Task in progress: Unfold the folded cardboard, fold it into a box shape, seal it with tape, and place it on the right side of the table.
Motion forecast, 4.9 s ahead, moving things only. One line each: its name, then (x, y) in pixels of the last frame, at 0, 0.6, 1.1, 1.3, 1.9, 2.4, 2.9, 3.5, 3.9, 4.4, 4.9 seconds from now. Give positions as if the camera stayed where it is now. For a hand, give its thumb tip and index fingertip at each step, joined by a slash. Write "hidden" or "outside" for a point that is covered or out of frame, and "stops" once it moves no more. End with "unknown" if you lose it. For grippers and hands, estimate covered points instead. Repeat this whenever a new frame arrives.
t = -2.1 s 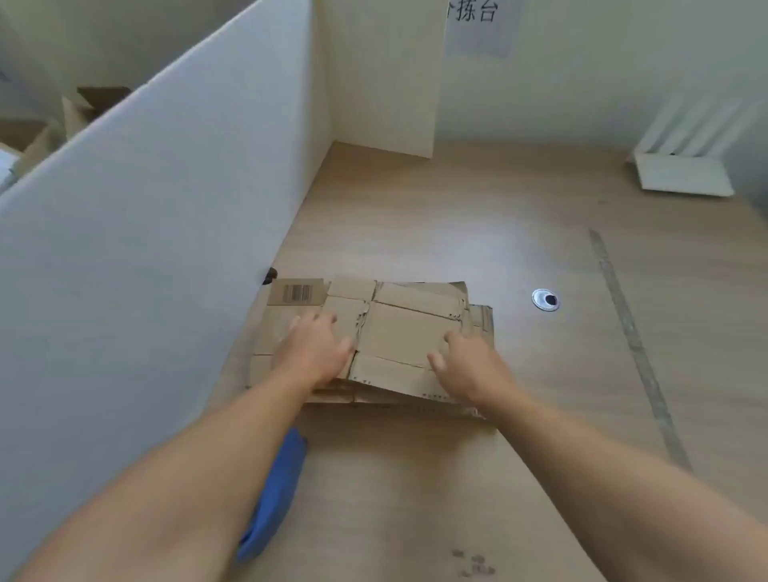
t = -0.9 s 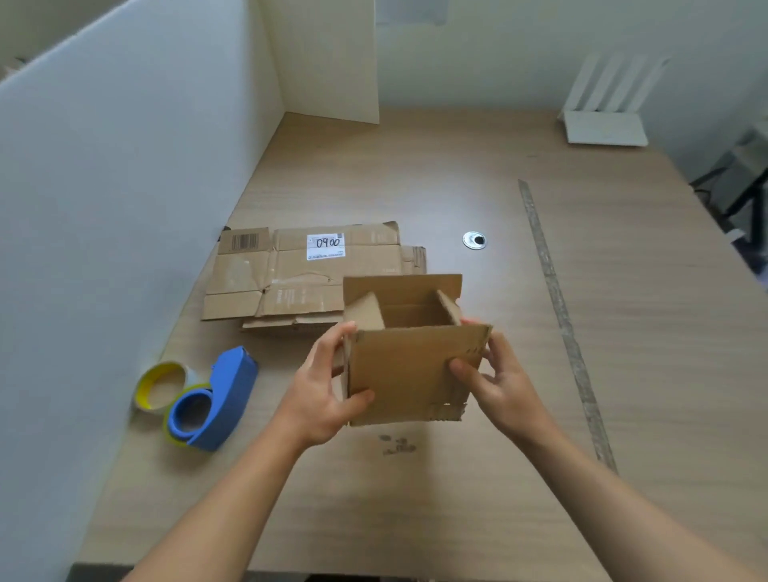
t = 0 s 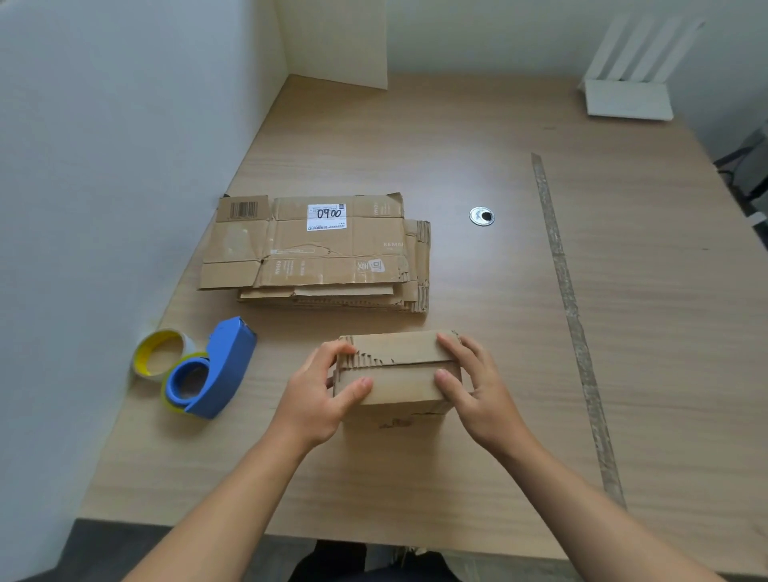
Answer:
small cardboard box labeled 3753: (397, 374) (407, 369) (390, 372) (380, 370) (380, 370) (372, 368) (369, 369) (372, 369) (376, 369) (382, 383) (393, 387)
blue tape dispenser: (212, 370) (212, 370) (212, 370) (212, 370) (212, 370) (209, 353) (234, 362) (260, 357) (284, 345) (338, 347) (346, 353)
left hand: (370, 381)/(359, 351) (376, 367)/(361, 340) (361, 374)/(349, 345) (362, 368)/(348, 341) (361, 369)/(347, 342) (259, 361)/(244, 325) (252, 378)/(244, 333) (280, 366)/(269, 323) (286, 371)/(289, 317) (328, 376)/(359, 342) (338, 375)/(367, 356)
right hand: (436, 371)/(441, 331) (444, 358)/(441, 325) (419, 366)/(411, 341) (394, 371)/(392, 347) (374, 376)/(381, 347) (374, 373)/(378, 342) (373, 373)/(377, 343) (374, 372)/(377, 342) (374, 371)/(377, 340) (395, 351)/(387, 318) (392, 353)/(386, 352)

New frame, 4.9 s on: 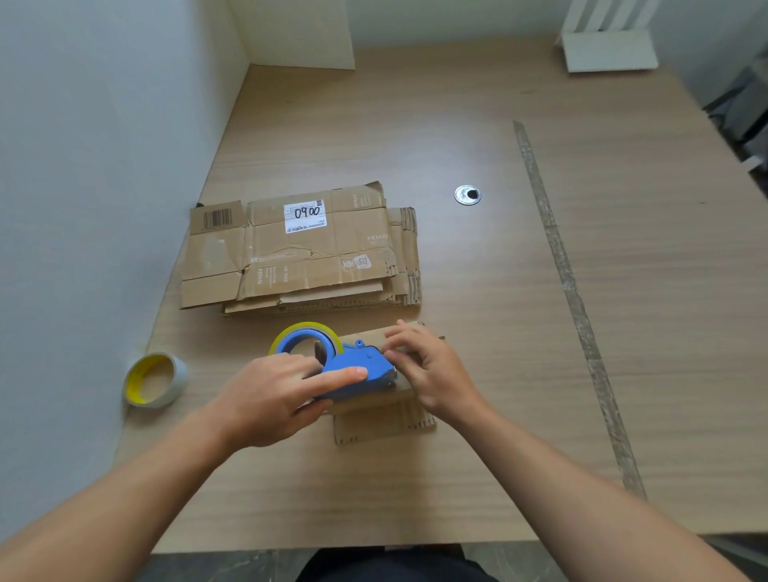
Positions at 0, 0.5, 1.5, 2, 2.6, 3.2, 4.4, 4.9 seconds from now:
small cardboard box labeled 3753: (382, 394) (382, 394) (382, 394) (382, 394) (382, 394) (394, 391) (376, 381) (360, 383)
blue tape dispenser: (337, 362) (340, 364) (340, 374) (349, 372) (347, 368) (342, 369) (274, 388) (259, 399)
left hand: (331, 388)/(360, 364) (330, 397)/(364, 371) (327, 384)/(366, 337) (342, 375)/(380, 328) (351, 366)/(391, 325) (349, 363)/(385, 320) (282, 380)/(319, 336) (264, 391)/(297, 349)
right hand: (387, 354)/(381, 355) (386, 354)/(376, 353) (450, 337)/(450, 339) (454, 344)/(456, 357) (442, 347)/(452, 359) (433, 351)/(443, 356) (423, 339)/(421, 316) (401, 344)/(395, 322)

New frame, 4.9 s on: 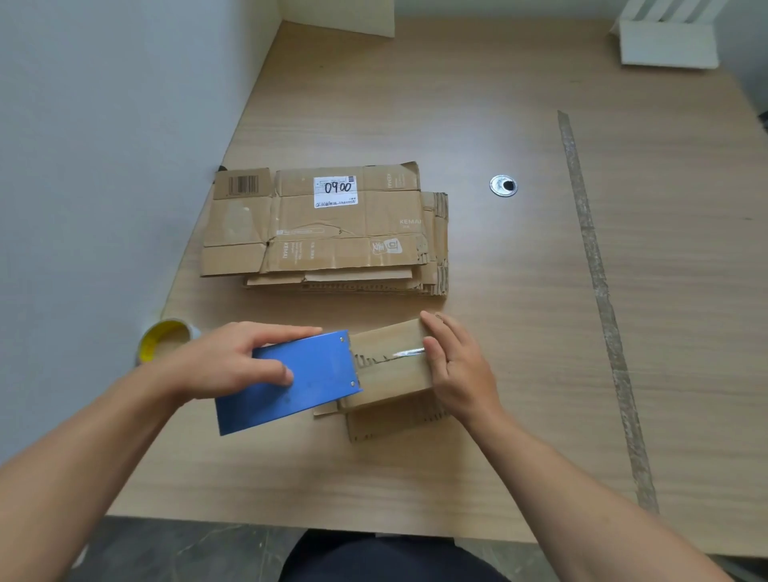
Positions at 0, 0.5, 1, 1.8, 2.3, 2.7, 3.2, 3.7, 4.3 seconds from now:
small cardboard box labeled 3753: (391, 374) (383, 373) (377, 373) (384, 368) (380, 370) (382, 367) (374, 368) (378, 370) (384, 359)
blue tape dispenser: (289, 382) (263, 390) (262, 390) (257, 403) (259, 405) (296, 396) (255, 351) (257, 362) (257, 362)
left hand: (293, 373)/(328, 332) (264, 384)/(302, 343) (266, 382)/(302, 349) (258, 398)/(290, 355) (266, 397)/(297, 362) (304, 379)/(319, 334) (282, 368)/(274, 321) (342, 373)/(320, 342) (367, 340)/(341, 344)
right hand: (431, 337)/(423, 312) (426, 337)/(423, 311) (425, 336)/(422, 312) (357, 377)/(366, 339) (357, 378)/(365, 337) (358, 374)/(362, 327) (363, 355)/(369, 311) (419, 340)/(443, 307) (395, 335)/(429, 324)

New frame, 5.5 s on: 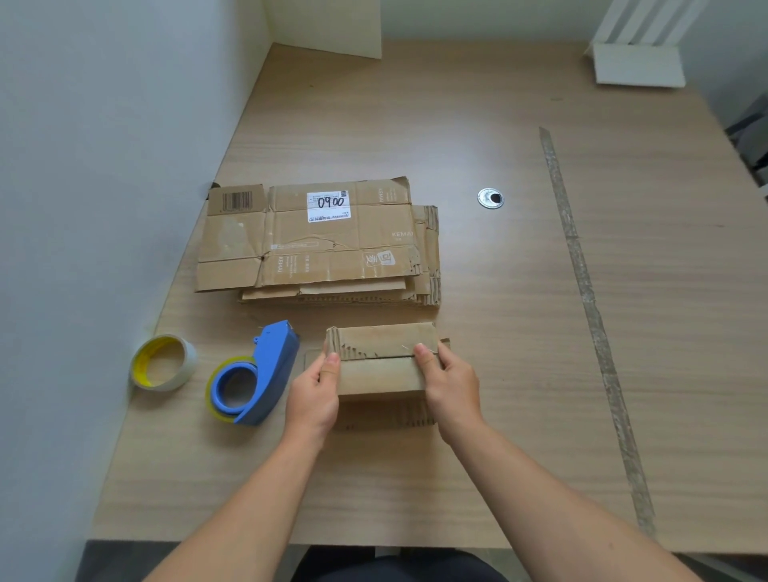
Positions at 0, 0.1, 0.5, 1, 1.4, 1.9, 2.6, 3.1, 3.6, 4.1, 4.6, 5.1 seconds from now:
small cardboard box labeled 3753: (382, 368) (380, 369) (383, 364) (387, 360) (406, 343) (411, 339) (421, 324) (421, 320) (409, 336) (405, 332) (407, 344) (412, 345)
left hand: (334, 350)/(335, 347) (333, 359)/(325, 345) (331, 361)/(326, 351) (352, 347)/(330, 327) (356, 340)/(344, 316) (393, 327)/(375, 323) (369, 308)/(356, 286) (382, 359)/(357, 302) (375, 365)/(359, 314) (370, 321)/(345, 278) (372, 313)/(375, 312) (370, 308)/(375, 307)
right hand: (419, 343)/(416, 341) (421, 344)/(427, 333) (429, 344)/(420, 358) (427, 342)/(419, 354) (452, 325)/(442, 324) (429, 326)/(448, 325) (474, 301)/(470, 292) (459, 346)/(485, 288) (454, 350)/(462, 308) (448, 342)/(461, 303) (460, 339)/(469, 313) (470, 338)/(467, 317)

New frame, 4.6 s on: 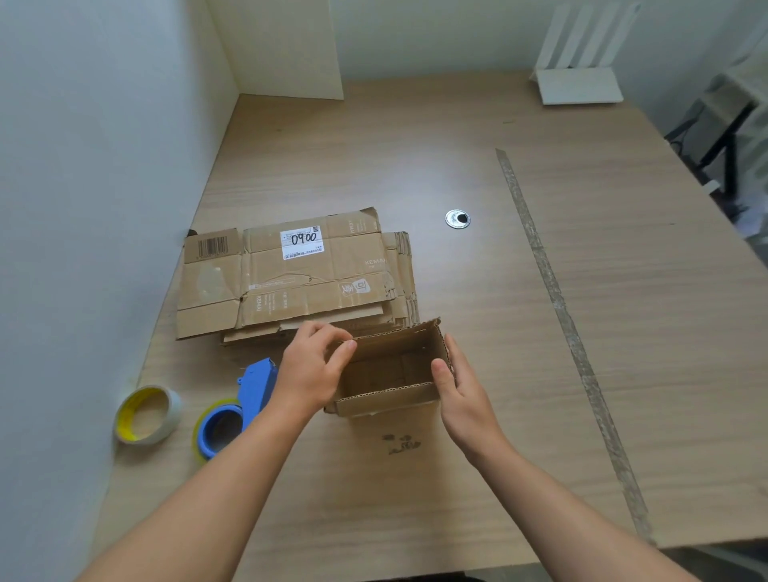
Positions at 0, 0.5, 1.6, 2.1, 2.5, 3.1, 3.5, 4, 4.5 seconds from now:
small cardboard box labeled 3753: (386, 370) (393, 369) (381, 372) (392, 371) (420, 342) (472, 317) (565, 283) (680, 218) (649, 164)
left hand: (350, 343)/(352, 341) (348, 338)/(353, 337) (324, 414)/(333, 376) (348, 413)/(342, 362) (378, 369)/(369, 325) (433, 341)/(428, 297) (529, 301)/(523, 257) (635, 208)/(624, 187) (634, 153)/(622, 143)
right hand: (436, 359)/(443, 332) (446, 357)/(443, 336) (422, 411)/(433, 331) (422, 417)/(429, 347) (456, 381)/(485, 326) (505, 367)/(538, 327) (629, 317)/(661, 294) (764, 214)/outside (714, 151)/(727, 140)

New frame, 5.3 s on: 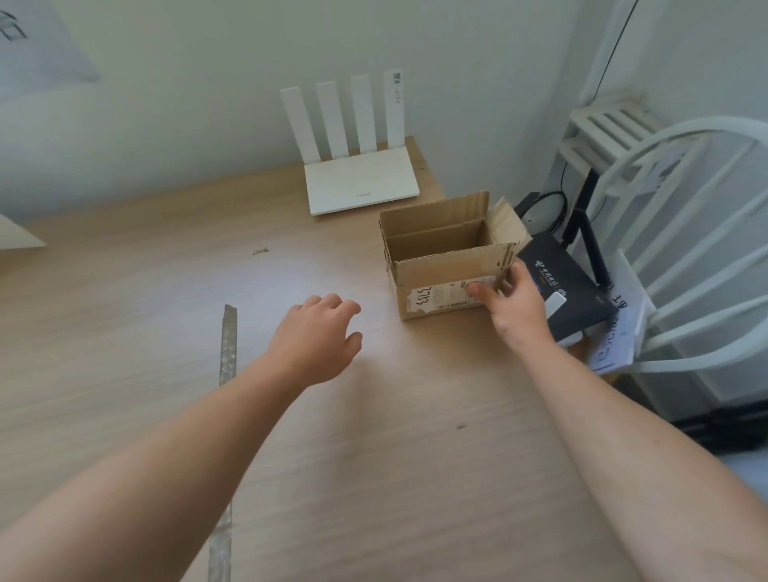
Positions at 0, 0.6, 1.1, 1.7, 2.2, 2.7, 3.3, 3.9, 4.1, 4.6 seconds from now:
left hand: (361, 325)/(358, 298) (329, 362)/(329, 330) outside unknown
right hand: (469, 284)/(485, 266) (476, 347)/(483, 335) outside unknown

